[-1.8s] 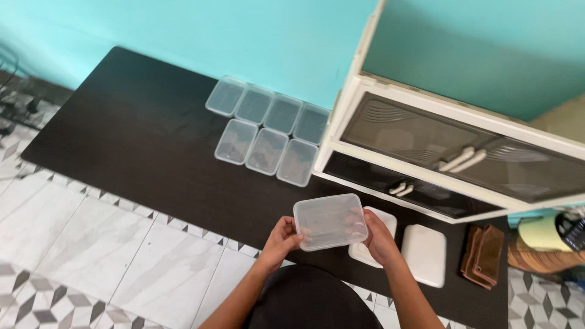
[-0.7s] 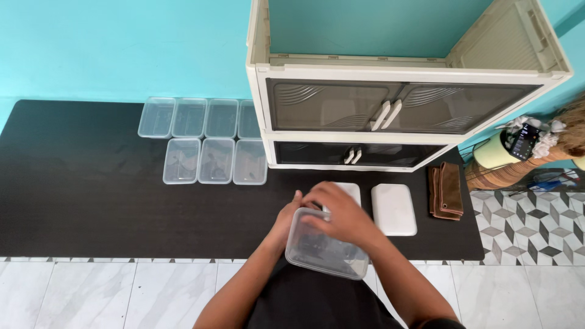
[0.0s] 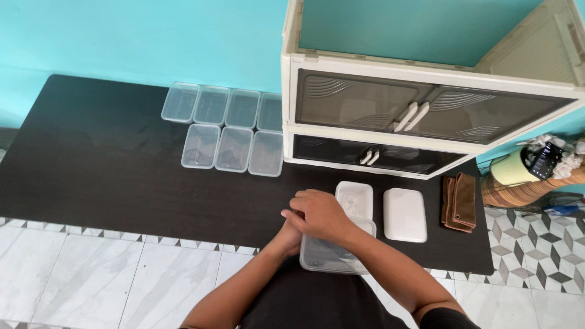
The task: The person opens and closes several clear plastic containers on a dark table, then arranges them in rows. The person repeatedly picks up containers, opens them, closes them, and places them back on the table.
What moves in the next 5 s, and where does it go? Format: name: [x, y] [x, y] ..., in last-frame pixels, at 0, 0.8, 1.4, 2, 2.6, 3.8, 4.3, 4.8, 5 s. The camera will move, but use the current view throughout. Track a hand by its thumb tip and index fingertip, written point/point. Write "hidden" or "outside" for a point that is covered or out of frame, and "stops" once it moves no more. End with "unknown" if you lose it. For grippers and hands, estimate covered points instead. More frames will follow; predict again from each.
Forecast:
clear plastic container: [335, 248] [326, 243] [324, 240] [316, 204] [370, 244] [321, 240] [300, 209] [294, 217] [295, 244]
clear plastic lid: [337, 247] [328, 241] [328, 240] [324, 203] [372, 245] [325, 240] [304, 211] [295, 216] [296, 243]
left hand: [315, 209]/[321, 211] [307, 205]/[312, 209] [303, 197]/[316, 201] [303, 175]/[320, 167] [343, 193]/[370, 204] [293, 190]/[327, 198] [252, 187]/[280, 176] [268, 190]/[286, 196] [281, 204]/[296, 207]
right hand: [286, 214]/[302, 217] [281, 212]/[305, 214] [284, 198]/[309, 204] [326, 153]/[333, 161] [334, 196]/[355, 199] [297, 191]/[318, 199] [326, 152]/[332, 173] [298, 180]/[307, 184] [264, 199]/[279, 201]

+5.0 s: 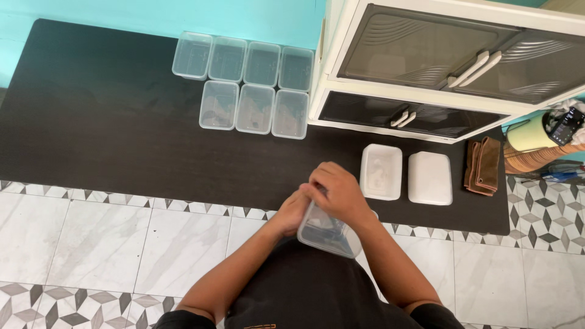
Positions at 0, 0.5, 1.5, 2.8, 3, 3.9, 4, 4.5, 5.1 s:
clear plastic container: [331, 230] [331, 229] [324, 217] [317, 225] [315, 223] [305, 200] [296, 193] [291, 185] [289, 176]
clear plastic lid: [333, 229] [333, 228] [327, 217] [319, 225] [318, 223] [312, 212] [304, 205] [318, 179] [320, 175]
left hand: [310, 187]/[325, 190] [312, 194]/[318, 197] [297, 175]/[319, 172] [304, 173]/[329, 181] [298, 172]/[326, 180] [275, 163]/[306, 167] [265, 161]/[296, 161] [266, 164]/[282, 160] [273, 157]/[271, 151]
right hand: [303, 187]/[318, 188] [285, 192]/[306, 196] [303, 166]/[324, 178] [284, 178]/[302, 183] [289, 178]/[309, 185] [298, 171]/[318, 185] [309, 161]/[331, 175] [351, 140]/[349, 160] [355, 178]/[346, 187]

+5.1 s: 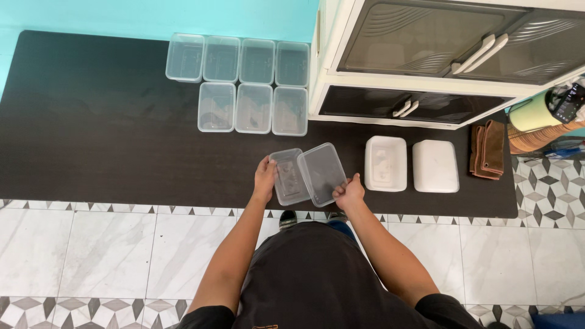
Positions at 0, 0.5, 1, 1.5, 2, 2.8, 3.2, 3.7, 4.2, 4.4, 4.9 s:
clear plastic container: [292, 176] [277, 190] stops
clear plastic lid: [323, 174] [321, 172] [322, 168] [336, 173] [368, 177] [422, 184] [417, 185] [417, 184] [412, 182] stops
left hand: [274, 159]/[272, 153] [298, 178]/[294, 167] [303, 172]/[307, 171] [325, 173]/[320, 165] [367, 181]/[366, 172] [438, 198]/[431, 184] [436, 197]/[426, 183] [443, 201]/[429, 184] [442, 211]/[434, 194] [418, 205]/[412, 190] [308, 207]/[303, 195]
right hand: [358, 174]/[350, 184] [356, 178]/[346, 185] [356, 163]/[349, 178] [369, 166]/[369, 164] [411, 182]/[409, 174] [471, 192]/[469, 185] [462, 194]/[460, 186] [461, 194]/[461, 185] [471, 194]/[471, 185] [453, 192]/[451, 184] [342, 202]/[336, 196]

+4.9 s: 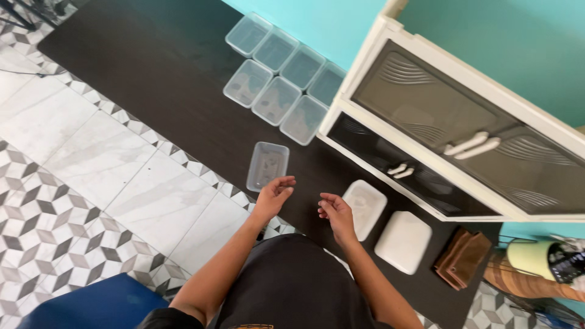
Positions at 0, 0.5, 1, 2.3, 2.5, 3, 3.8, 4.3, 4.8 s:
clear plastic container: [268, 167] [268, 167] [265, 157] [331, 172] [346, 182] [354, 194] [352, 202] [354, 203] [358, 199]
left hand: [291, 189]/[292, 178] [244, 159]/[245, 151] [243, 157]/[248, 153] [304, 167]/[312, 164] [319, 178]/[327, 173] [330, 194]/[337, 187] [331, 204]/[337, 191] [334, 207]/[338, 192] [327, 204]/[329, 188]
right hand: [324, 202]/[321, 195] [288, 177]/[289, 171] [279, 165]/[282, 161] [346, 190]/[348, 184] [361, 199]/[363, 193] [370, 212]/[371, 206] [363, 223]/[370, 214] [366, 227]/[373, 214] [362, 218]/[366, 202]

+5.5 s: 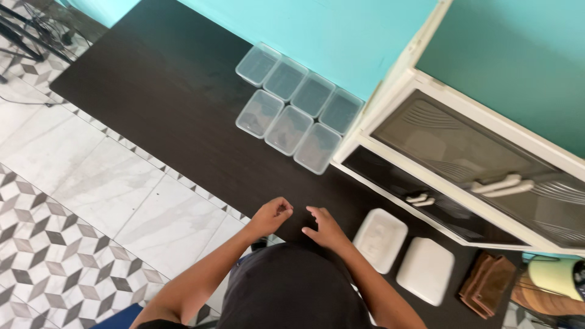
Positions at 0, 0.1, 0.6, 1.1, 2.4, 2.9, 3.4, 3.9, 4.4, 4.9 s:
clear plastic container with lid: [259, 64] [259, 64] [259, 64] [259, 64] [255, 75] [231, 90] [245, 148] [324, 203] [370, 255] [404, 300]
left hand: [290, 211]/[289, 211] [282, 203]/[282, 202] [256, 164]/[257, 164] [238, 121]/[238, 123] [234, 86]/[234, 90] [210, 110]/[210, 115] [230, 171]/[225, 174] [294, 214]/[287, 210] [341, 209]/[352, 219] [388, 243]/[403, 253]
right hand: [304, 230]/[308, 208] [298, 222]/[303, 200] [265, 199]/[287, 169] [259, 195]/[287, 168] [264, 198]/[289, 168] [262, 196]/[288, 166] [270, 192]/[289, 167] [371, 203]/[347, 190] [392, 244]/[381, 228] [419, 270]/[429, 249]

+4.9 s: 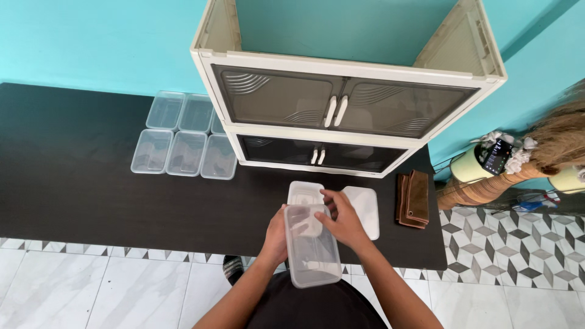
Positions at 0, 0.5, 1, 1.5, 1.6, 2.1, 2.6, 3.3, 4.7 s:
clear plastic container with lid: [312, 245] [321, 254] [320, 254] [322, 255] [323, 255] [320, 256] [313, 247] [311, 235] [327, 253]
left hand: [285, 204]/[304, 207] [299, 206]/[317, 205] [302, 206]/[314, 205] [300, 204]/[320, 209] [299, 203]/[319, 208] [288, 206]/[314, 205] [278, 208]/[303, 205] [270, 212]/[284, 200] [303, 218]/[311, 220]
right hand: [317, 214]/[321, 193] [291, 208]/[305, 211] [280, 206]/[301, 212] [288, 202]/[300, 209] [287, 203]/[300, 210] [300, 208]/[310, 217] [311, 214]/[317, 197] [340, 229]/[333, 223] [280, 223]/[302, 224]

